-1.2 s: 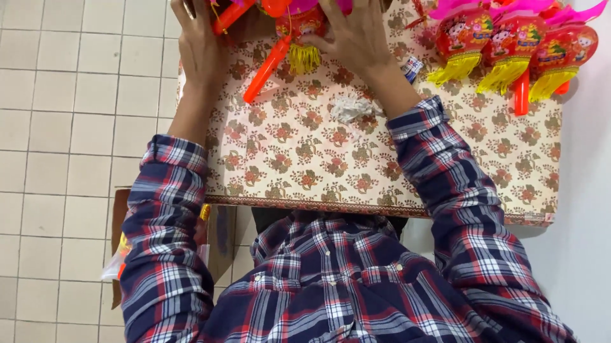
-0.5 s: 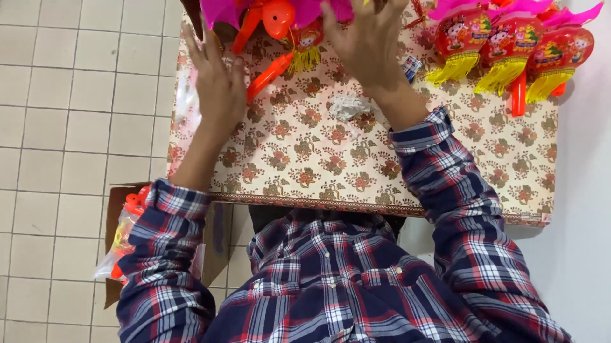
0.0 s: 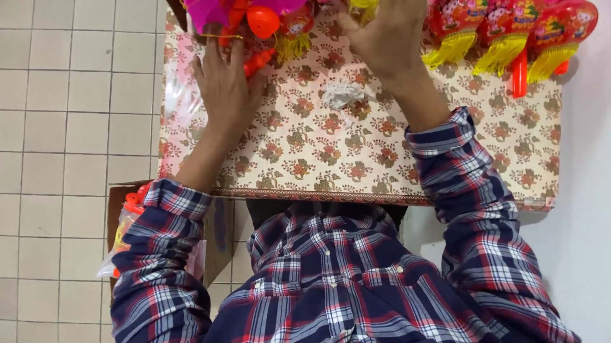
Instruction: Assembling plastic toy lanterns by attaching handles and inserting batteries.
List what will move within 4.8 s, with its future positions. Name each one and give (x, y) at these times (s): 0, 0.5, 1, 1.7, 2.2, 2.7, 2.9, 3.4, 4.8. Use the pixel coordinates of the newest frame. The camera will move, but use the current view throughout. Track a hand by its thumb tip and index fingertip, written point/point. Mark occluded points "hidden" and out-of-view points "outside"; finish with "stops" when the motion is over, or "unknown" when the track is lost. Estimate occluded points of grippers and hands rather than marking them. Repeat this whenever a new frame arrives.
red toy lantern with pink top and yellow tassel: hidden hidden (454, 26) outside (389, 35) (361, 23) (360, 27) (353, 26) (353, 26)
orange lantern handle: (232, 23) (266, 55) (286, 74) (342, 65) (329, 115) (317, 88) (314, 108) (316, 99) (324, 100)
orange lantern handle: (250, 67) (241, 71) (227, 76) stops
tape roll with blue label: (402, 53) (402, 53) (402, 53) (402, 53) (402, 53) (402, 53) (402, 53) (403, 62) (447, 110)
crumpled white tissue: (344, 95) (344, 95) (344, 95) (344, 95) (340, 136) (326, 129) (328, 133) (331, 150) (331, 150)
left hand: (264, 66)/(238, 38) (260, 62)/(238, 42) (276, 71)/(277, 37) (352, 72)/(351, 56) (342, 121)/(338, 115) (320, 88)/(323, 84) (332, 114)/(314, 102) (327, 106)/(321, 87) (324, 100)/(331, 87)

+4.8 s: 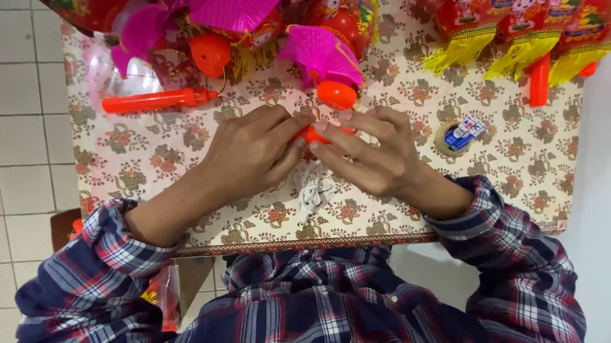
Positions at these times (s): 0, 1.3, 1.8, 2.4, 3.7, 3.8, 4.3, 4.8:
orange lantern handle: (301, 136) (304, 140) (307, 148) (306, 144) (302, 153) (303, 152) (299, 153) (298, 159)
left hand: (302, 137)/(309, 118) (315, 140)/(311, 129) (316, 157)/(311, 141) (322, 156)/(302, 136) (325, 180)/(310, 138) (324, 163)/(302, 144) (317, 169)/(310, 142) (326, 184)/(317, 146)
right hand: (315, 144)/(317, 145) (324, 147)/(331, 123) (326, 148)/(330, 133) (330, 122)/(337, 133) (319, 155)/(334, 141) (320, 154)/(334, 140) (322, 162)/(333, 143) (320, 170)/(330, 152)

